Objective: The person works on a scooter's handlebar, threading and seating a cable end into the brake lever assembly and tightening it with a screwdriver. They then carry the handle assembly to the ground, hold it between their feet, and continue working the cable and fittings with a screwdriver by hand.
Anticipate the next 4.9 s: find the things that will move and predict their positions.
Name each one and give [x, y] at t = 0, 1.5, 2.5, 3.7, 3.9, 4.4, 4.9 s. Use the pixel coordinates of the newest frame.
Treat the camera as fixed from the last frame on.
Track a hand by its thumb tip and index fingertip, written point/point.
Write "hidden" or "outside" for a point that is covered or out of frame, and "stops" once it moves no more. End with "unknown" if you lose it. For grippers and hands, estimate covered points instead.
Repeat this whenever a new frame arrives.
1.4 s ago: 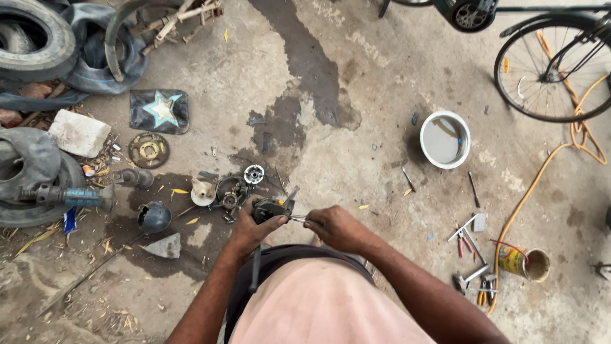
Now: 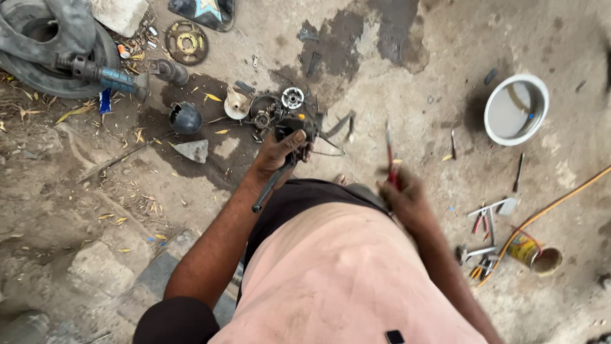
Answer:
black brake lever assembly: [292, 132] [284, 132] [301, 138] [311, 142] [311, 140] [315, 140] [316, 137]
red-handled screwdriver: [391, 167] [359, 165] [363, 164] [362, 161] [385, 160] [357, 157] [402, 151]
thin black cable: [332, 153] [315, 153] [318, 162] [325, 160] [324, 160] [322, 160] hidden
round black throttle housing: [318, 126] [304, 129] [315, 136] [327, 136] [328, 135] [329, 135] [332, 130]
left hand: [304, 133]/[307, 128] [294, 134]/[294, 128] [311, 147]/[306, 136] [323, 148]/[314, 132] [323, 148]/[316, 133] [323, 148]/[316, 132] [325, 139]/[320, 128]
right hand: [375, 184]/[377, 175] [369, 176]/[369, 160] [363, 172]/[380, 166] [355, 164]/[365, 166] [354, 159]/[372, 160] [345, 161]/[360, 160] [349, 148]/[359, 147]

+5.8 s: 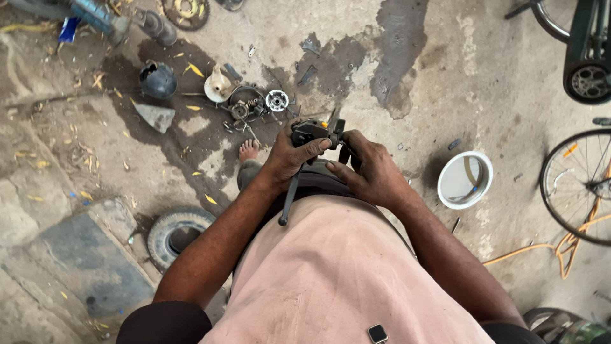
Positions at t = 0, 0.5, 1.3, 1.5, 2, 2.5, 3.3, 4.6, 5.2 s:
black brake lever assembly: [307, 135] [304, 141] [214, 79] [210, 51] [237, 50] stops
red-handled screwdriver: [374, 185] [366, 177] [365, 189] [347, 203] [315, 238] [336, 284] [375, 328] hidden hidden
thin black cable: hidden [329, 90] [350, 94] [337, 98] [330, 129] [354, 184] [373, 255] [359, 247] [330, 210]
round black throttle housing: [337, 134] [355, 130] [392, 159] [377, 175] [347, 216] [357, 260] [373, 295] [365, 283] [347, 248]
small black housing cover: hidden [362, 122] [407, 151] [392, 170] [361, 215] [371, 260] [385, 296] hidden hidden
left hand: [326, 144]/[322, 136] [309, 131]/[313, 130] [207, 43]/[232, 57] [188, 22]/[225, 42] [277, 136]/[281, 130] [354, 277]/[368, 253] [369, 309]/[379, 290] [373, 294]/[379, 284] [355, 250]/[356, 249]
right hand: [331, 164]/[341, 148] [360, 130]/[352, 141] [406, 159]/[386, 158] [393, 177]/[373, 174] [359, 223]/[343, 214] [368, 273]/[352, 262] [395, 327]/[391, 317] [371, 283]/[366, 289] [348, 254]/[350, 269]

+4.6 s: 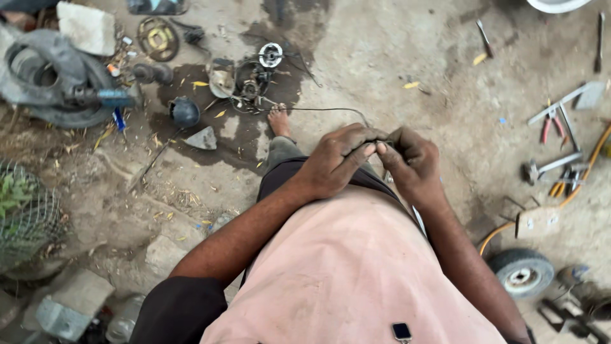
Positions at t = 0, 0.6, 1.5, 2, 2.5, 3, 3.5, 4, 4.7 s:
red-handled screwdriver: hidden hidden [328, 157] [340, 158] [361, 143] [386, 125] [385, 127] [330, 143] [293, 131]
thin black cable: [334, 109] [315, 103] [296, 120] [332, 87] [309, 61] [310, 61] [310, 62] [300, 65] [286, 68]
round black throttle housing: [368, 144] [320, 119] [313, 136] [316, 120] [306, 96] [311, 95] [311, 93] [293, 84] [184, 28]
small black housing cover: hidden hidden hidden hidden hidden hidden [324, 100] [336, 97] [304, 91]
left hand: [373, 148]/[382, 135] [317, 112]/[328, 113] [312, 119]/[316, 123] [316, 119]/[325, 113] [305, 86]/[310, 86] [314, 93]/[320, 86] [318, 92]/[326, 90] [302, 92]/[304, 77] [189, 36]/[191, 16]
right hand: [382, 141]/[386, 153] [327, 125]/[347, 141] [328, 132]/[328, 146] [336, 108]/[331, 130] [308, 117]/[328, 86] [326, 110]/[335, 111] [328, 97]/[337, 106] [333, 100]/[330, 99] [311, 94]/[304, 83]

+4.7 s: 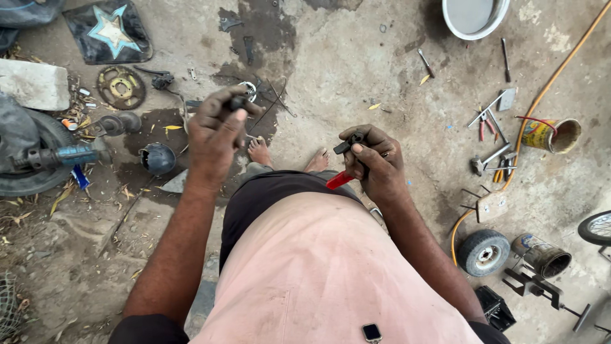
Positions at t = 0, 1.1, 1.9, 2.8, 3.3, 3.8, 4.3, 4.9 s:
red-handled screwdriver: [342, 179] [448, 176] [509, 192] hidden hidden hidden hidden hidden
thin black cable: [267, 107] hidden outside stops
small black housing cover: [347, 144] [463, 146] [533, 176] outside outside outside outside outside
left hand: [243, 109]/[243, 92] [360, 98]/[376, 82] [508, 110]/[511, 111] outside outside outside outside outside
right hand: [357, 146]/[344, 137] [471, 149]/[461, 139] [538, 178]/[532, 171] outside outside outside unknown

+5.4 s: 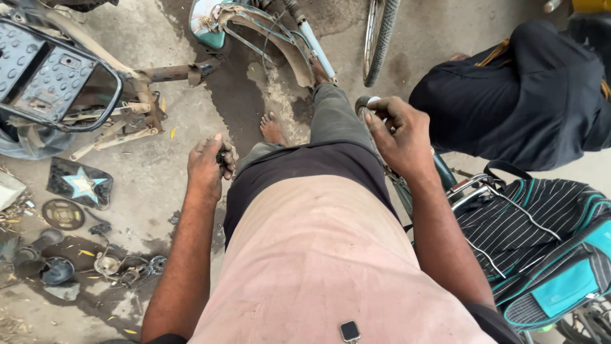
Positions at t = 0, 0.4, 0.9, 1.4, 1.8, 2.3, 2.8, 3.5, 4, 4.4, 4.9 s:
small black housing cover: [222, 157] [216, 147] hidden hidden hidden hidden hidden hidden hidden hidden outside
left hand: [218, 134]/[225, 146] [209, 123]/[216, 136] [269, 127]/[276, 135] [189, 206]/[197, 210] [173, 279]/[185, 280] [202, 294]/[212, 292] [222, 343]/[230, 342] outside outside outside outside
right hand: [368, 115]/[372, 105] [382, 109]/[386, 101] [406, 79]/[406, 71] [307, 145]/[302, 136] [225, 189]/[221, 183] [117, 205]/[110, 202] [117, 286]/[111, 286] outside outside outside outside

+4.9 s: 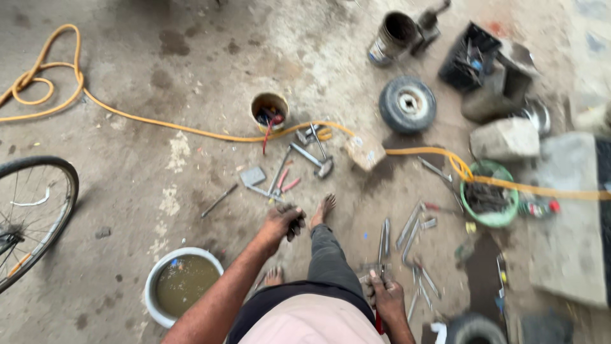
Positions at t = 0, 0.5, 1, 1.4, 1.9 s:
red-handled screwdriver: [380, 311] [426, 121] hidden hidden hidden
small black housing cover: [296, 225] [325, 82] outside outside outside
left hand: [305, 204]/[310, 213] [334, 89]/[340, 99] outside/[356, 0] outside outside
right hand: [368, 265]/[363, 277] [404, 95]/[404, 107] [392, 15]/[395, 23] outside outside

